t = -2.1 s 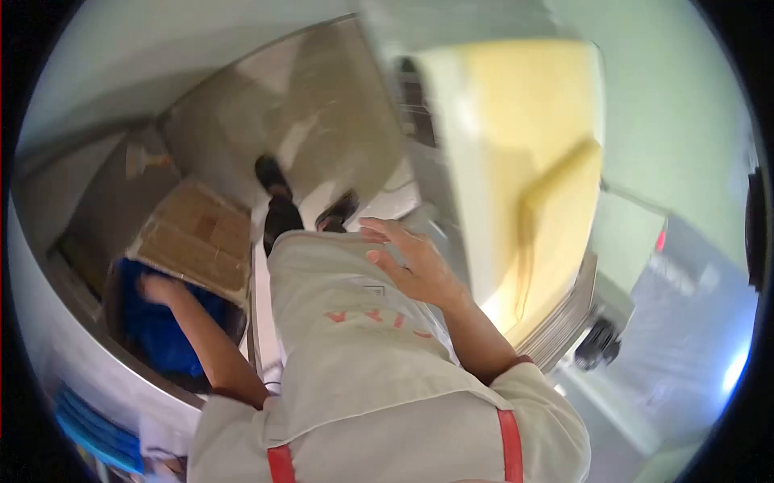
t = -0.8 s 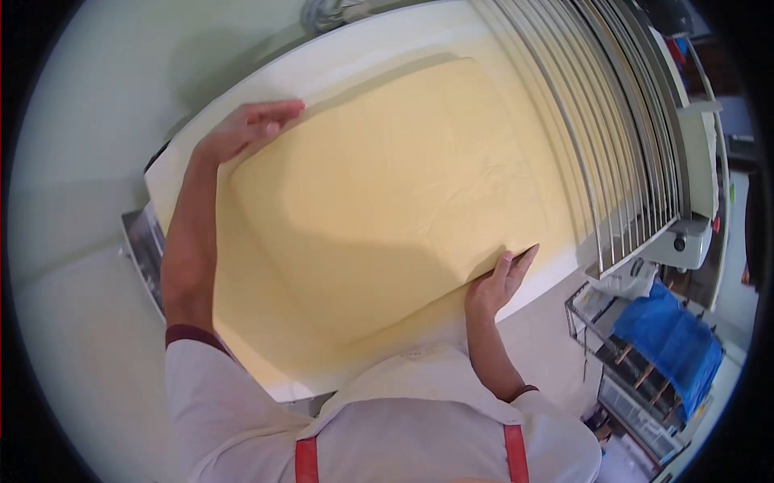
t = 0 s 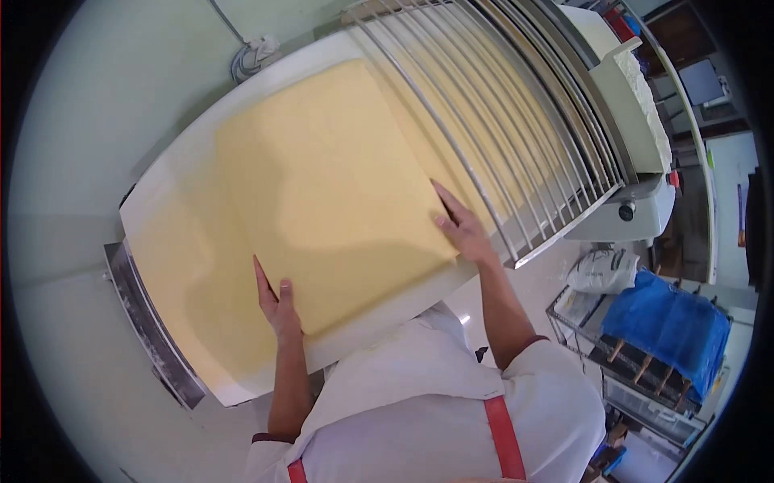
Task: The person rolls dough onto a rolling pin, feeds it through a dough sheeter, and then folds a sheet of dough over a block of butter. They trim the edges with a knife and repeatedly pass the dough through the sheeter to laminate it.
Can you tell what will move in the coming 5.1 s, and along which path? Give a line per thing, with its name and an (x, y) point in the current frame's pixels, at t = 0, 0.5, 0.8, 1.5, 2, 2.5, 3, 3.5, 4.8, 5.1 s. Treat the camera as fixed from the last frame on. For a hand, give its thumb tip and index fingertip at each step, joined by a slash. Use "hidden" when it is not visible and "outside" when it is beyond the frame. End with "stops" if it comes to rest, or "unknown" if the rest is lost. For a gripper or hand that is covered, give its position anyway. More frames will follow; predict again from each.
yellow dough sheet: (333, 193) (351, 193) (354, 201) (335, 216) (339, 220) (361, 216) (628, 107) stops
left hand: (289, 278)/(259, 256) (295, 281)/(267, 261) (302, 286)/(273, 267) (317, 285)/(279, 268) (229, 309)/(203, 300) (481, 233)/(458, 214) (562, 328)/(555, 327) (642, 253)/(634, 247) (648, 236)/(643, 231) (652, 235)/(646, 231)
right hand: (436, 210)/(433, 180) (593, 206)/(600, 169) (653, 100)/(645, 90) (685, 139)/(687, 129) (636, 202)/(631, 189) (680, 163)/(676, 155) (653, 145)/(643, 146) (669, 167)/(663, 162) (650, 241)/(635, 231) (638, 238)/(627, 222)

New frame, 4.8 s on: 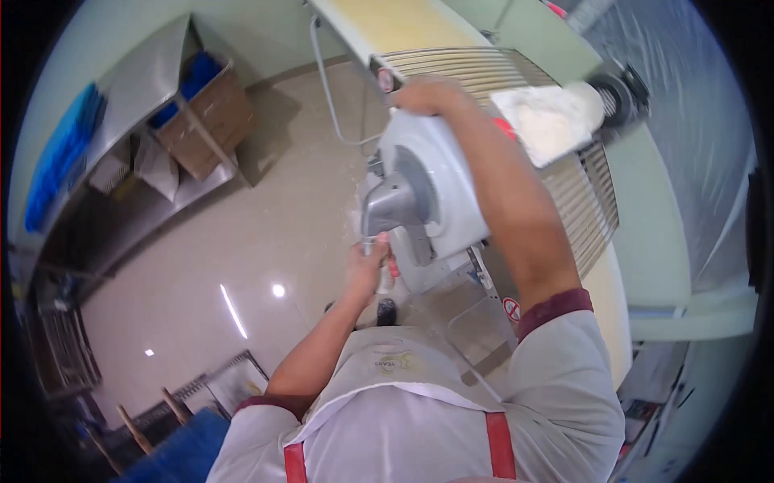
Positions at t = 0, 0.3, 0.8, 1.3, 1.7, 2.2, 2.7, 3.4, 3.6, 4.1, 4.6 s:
left hand: (383, 233)/(388, 252) (387, 230)/(389, 256) (385, 234)/(384, 232) (389, 219)/(378, 231) (388, 218)/(377, 231) (391, 234)/(382, 243) (384, 232)/(378, 226) (387, 219)/(378, 219) (382, 221)/(374, 225) (388, 229)/(382, 233) (380, 225)/(370, 219)
right hand: (400, 98)/(409, 96) (400, 99)/(416, 103) (390, 131)/(395, 103) (480, 210)/(488, 167) (524, 214)/(528, 185) (528, 206)/(519, 194) (482, 195)/(493, 165) (443, 145)/(440, 115) (421, 122)/(419, 113) (402, 97)/(416, 102) (391, 81)/(411, 84)

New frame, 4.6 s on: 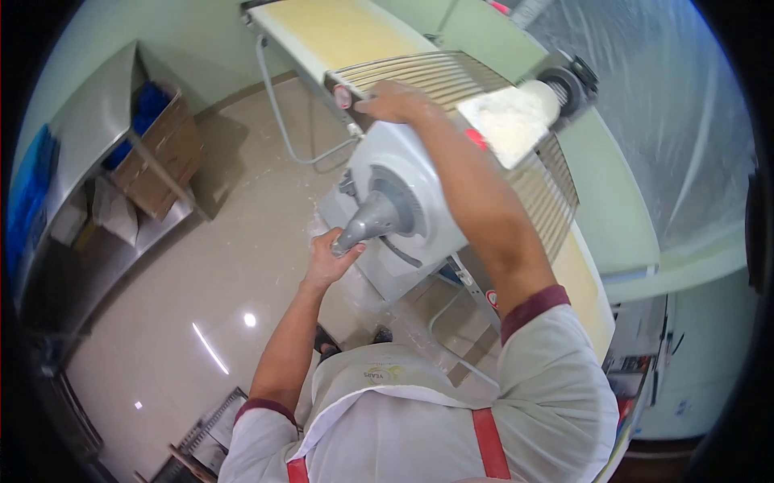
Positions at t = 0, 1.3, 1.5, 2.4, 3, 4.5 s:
yellow dough sheet: hidden (535, 222) (533, 219) (614, 324) stops
gray sheeter thickness lever: (369, 221) (305, 236) (316, 231) (364, 223) (369, 223) hidden
left hand: (363, 247)/(351, 242) (312, 228)/(284, 217) (323, 233)/(288, 224) (366, 248)/(351, 240) (360, 246)/(348, 238) unknown
right hand: (359, 103)/(376, 103) (528, 256)/(538, 240) (503, 283)/(510, 260) (510, 211)/(490, 205) (517, 186)/(516, 173) (577, 354)/(576, 352)

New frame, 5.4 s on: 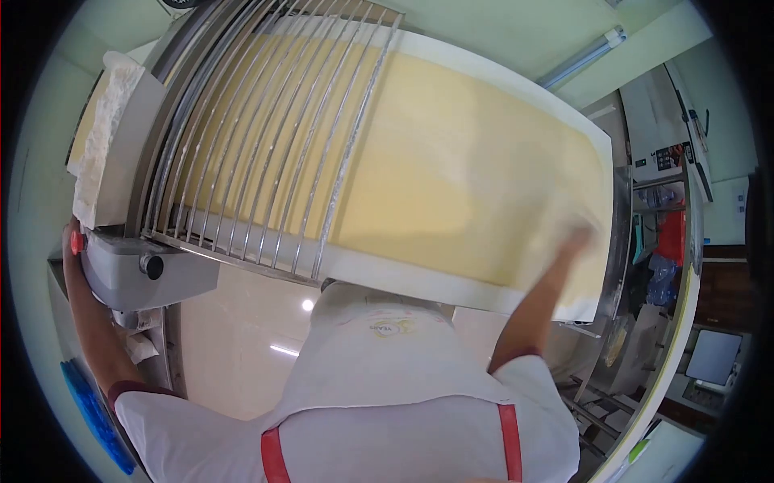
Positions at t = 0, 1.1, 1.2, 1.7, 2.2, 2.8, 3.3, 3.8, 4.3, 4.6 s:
yellow dough sheet: (357, 175) (357, 175) (357, 175) (357, 175) (357, 175) (349, 256) (301, 260) (379, 194) (402, 143) (354, 129)
gray sheeter thickness lever: (128, 319) (128, 319) (128, 319) (128, 319) (128, 319) (130, 302) (132, 301) (131, 321) stops
right hand: (583, 233)/(583, 225) (362, 146)/(393, 121) (346, 175)/(375, 145) (388, 215)/(416, 183) (357, 300)/(362, 275) (371, 256)/(380, 243) (351, 249)/(360, 236) (378, 202)/(413, 178) (389, 116)/(408, 94) (480, 138)/(492, 136)

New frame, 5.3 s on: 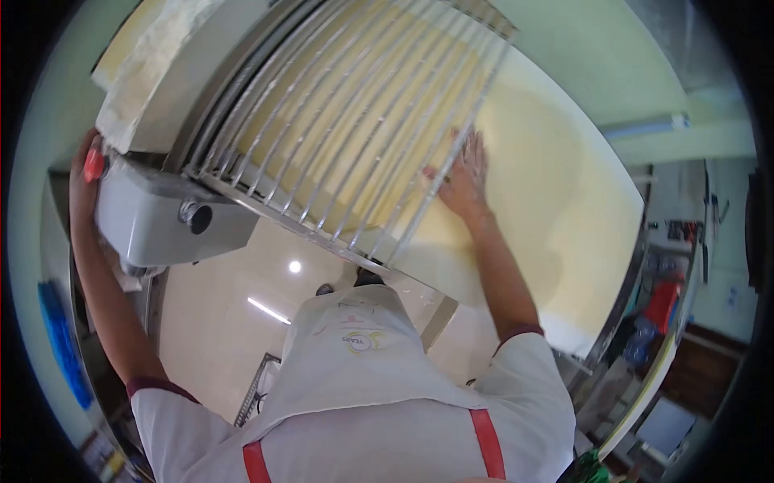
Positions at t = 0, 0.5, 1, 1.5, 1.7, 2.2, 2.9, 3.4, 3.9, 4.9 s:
yellow dough sheet: (363, 133) (313, 113) (34, 211) (34, 211) (34, 211) (34, 211) (34, 211) (100, 42) (171, 28) (162, 18)
gray sheeter thickness lever: (138, 270) (138, 263) (139, 256) (140, 250) (141, 249) (137, 251) (126, 251) stops
left hand: (96, 139)/(100, 128) (97, 136)/(104, 129) (90, 161)/(85, 143) (158, 265)/(156, 257) (158, 261)/(154, 258) (155, 263)/(149, 257) (122, 228)/(122, 206) (143, 72)/(151, 54) outside (170, 14)/(179, 15)
right hand: (432, 166)/(458, 133) (396, 201)/(379, 176) (239, 192)/(240, 156) (178, 168)/(176, 168) (175, 169)/(173, 172) (132, 193)/(144, 161) (132, 180)/(161, 146) (123, 187)/(147, 169) (119, 165)/(139, 168) (154, 215)/(188, 223)

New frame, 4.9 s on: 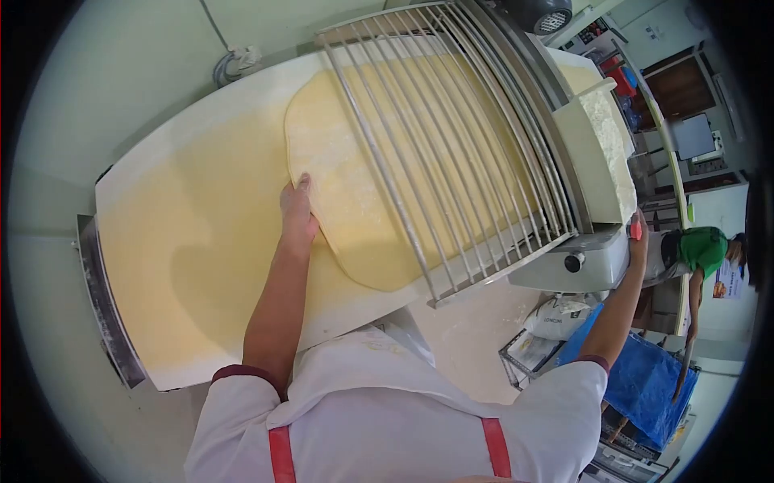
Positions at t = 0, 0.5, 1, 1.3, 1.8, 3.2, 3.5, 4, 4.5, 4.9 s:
yellow dough sheet: (393, 169) (481, 162) (520, 165) (520, 165) (520, 165) (520, 165) (520, 165) (520, 165) (520, 165) (433, 165)
gray sheeter thickness lever: (595, 293) (595, 293) (595, 293) (595, 293) (572, 289) (529, 263) (549, 258) (554, 255) (554, 255) hidden
left hand: (309, 176)/(311, 170) (411, 219)/(410, 220) (412, 290)/(398, 276) (468, 359)/(459, 352) (587, 291)/(582, 293) (585, 289)/(576, 295) (617, 272)/(608, 295) (495, 377)/(473, 384) (388, 380)/(364, 379) (344, 259)/(311, 234)
right hand: (634, 215)/(633, 206) (629, 220)/(634, 208) (632, 223)/(629, 207) (638, 242)/(646, 233) (621, 287)/(614, 274) (601, 280)/(582, 274) (596, 281)/(579, 270) (596, 282)/(589, 269) (617, 263)/(620, 258) (622, 248)/(623, 243)

